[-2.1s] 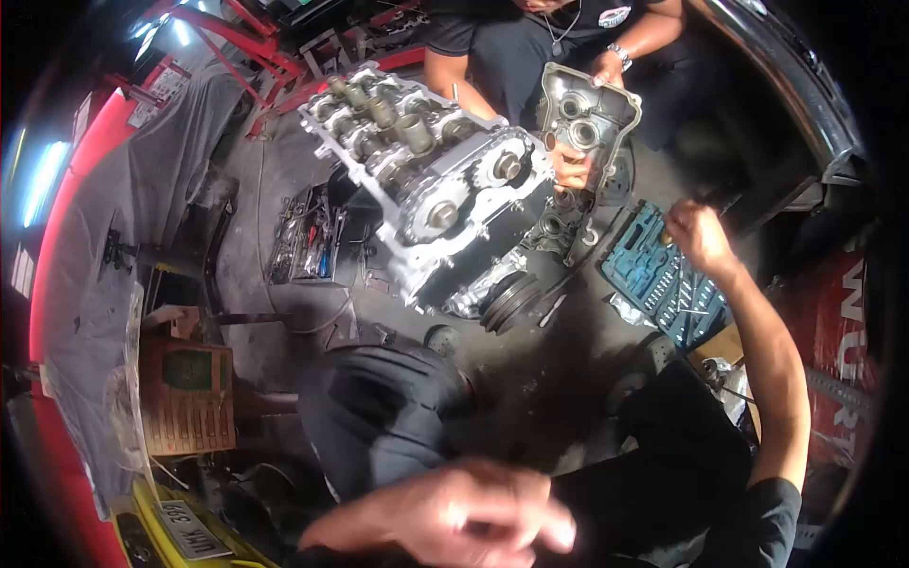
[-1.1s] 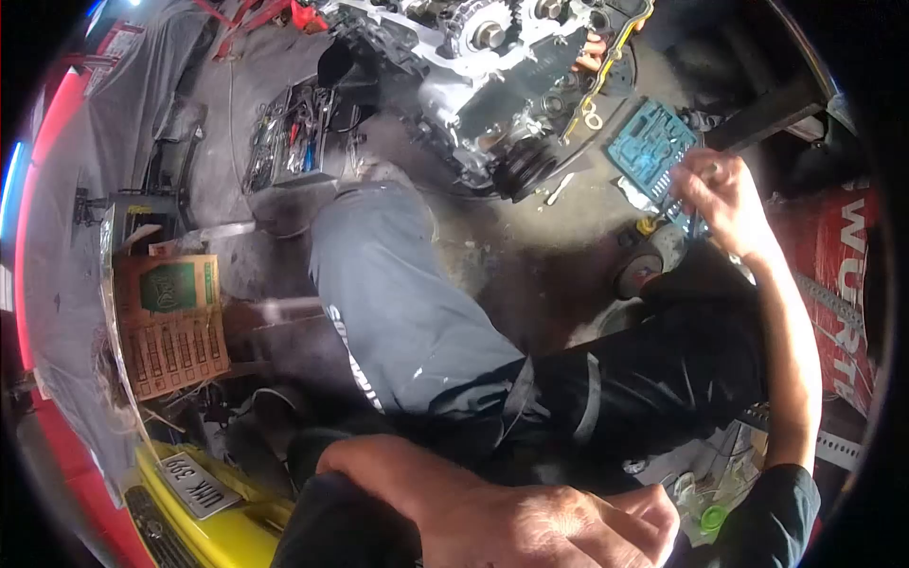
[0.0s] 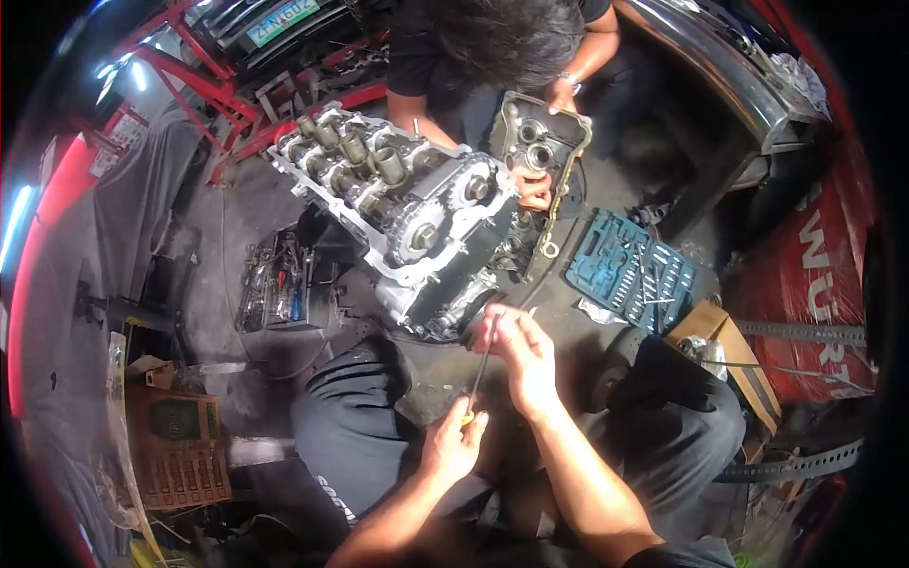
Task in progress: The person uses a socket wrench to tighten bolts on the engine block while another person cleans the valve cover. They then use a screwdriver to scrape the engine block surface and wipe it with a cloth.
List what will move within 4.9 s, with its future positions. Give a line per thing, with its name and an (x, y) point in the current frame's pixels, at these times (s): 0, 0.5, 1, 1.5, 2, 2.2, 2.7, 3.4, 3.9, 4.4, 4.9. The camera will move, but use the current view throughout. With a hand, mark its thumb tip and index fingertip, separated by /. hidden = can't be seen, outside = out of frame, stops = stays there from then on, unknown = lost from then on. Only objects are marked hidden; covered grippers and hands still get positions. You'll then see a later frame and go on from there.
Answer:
long screwdriver with yellow and black handle: (474, 390) (504, 387) (541, 389) (604, 391) (551, 421) (524, 426) (508, 411) (531, 408) (507, 413) (419, 457) (483, 435)
dirty off-white cloth rag: hidden hidden hidden hidden (106, 481) (106, 481) (106, 481) hidden hidden (298, 517) (382, 527)
left hand: (484, 415)/(477, 400) (488, 434)/(471, 405) (431, 406)/(426, 399) (345, 368)/(343, 358) (323, 412)/(321, 381) (330, 409)/(329, 378) (310, 416)/(308, 388) (123, 474)/(115, 461) (131, 448)/(123, 440) outside/(398, 566) (429, 495)/(395, 445)
right hand: (503, 317)/(488, 312) (526, 333)/(518, 340) (516, 350)/(502, 345) (594, 430)/(588, 404) (534, 410)/(524, 401) (512, 417)/(501, 411) (495, 404)/(485, 402) (511, 391)/(503, 396) (489, 397)/(469, 403) (444, 449)/(373, 425) (460, 449)/(433, 441)

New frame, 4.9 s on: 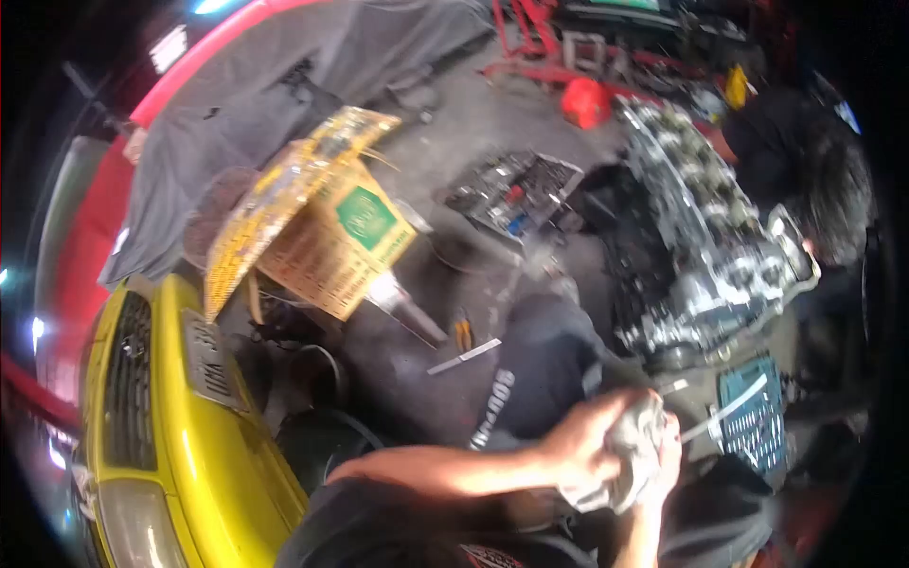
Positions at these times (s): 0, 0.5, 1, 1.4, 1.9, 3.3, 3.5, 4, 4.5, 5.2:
long screwdriver with yellow and black handle: (692, 433) (683, 442) (684, 430) (679, 470) (694, 424) (625, 346) (623, 342) (629, 342) (623, 351) (626, 341)
dirty off-white cloth rag: (629, 454) (412, 261) (648, 432) (395, 196) hidden hidden hidden hidden hidden hidden
left hand: (623, 453)/(647, 397) (384, 254)/(375, 219) (617, 466)/(666, 428) (338, 191)/(360, 163) (357, 192)/(348, 154) (574, 382)/(588, 355) (571, 376)/(586, 348) (575, 374)/(593, 346) (572, 381)/(575, 361) (581, 370)/(587, 343)
right hand: (670, 433)/(648, 415) (673, 420)/(666, 418) (665, 424)/(670, 394) (666, 454)/(658, 452) (700, 413)/(674, 399) (652, 330)/(625, 323) (649, 331)/(623, 322) (656, 330)/(630, 325) (648, 338)/(622, 332) (649, 332)/(625, 322)

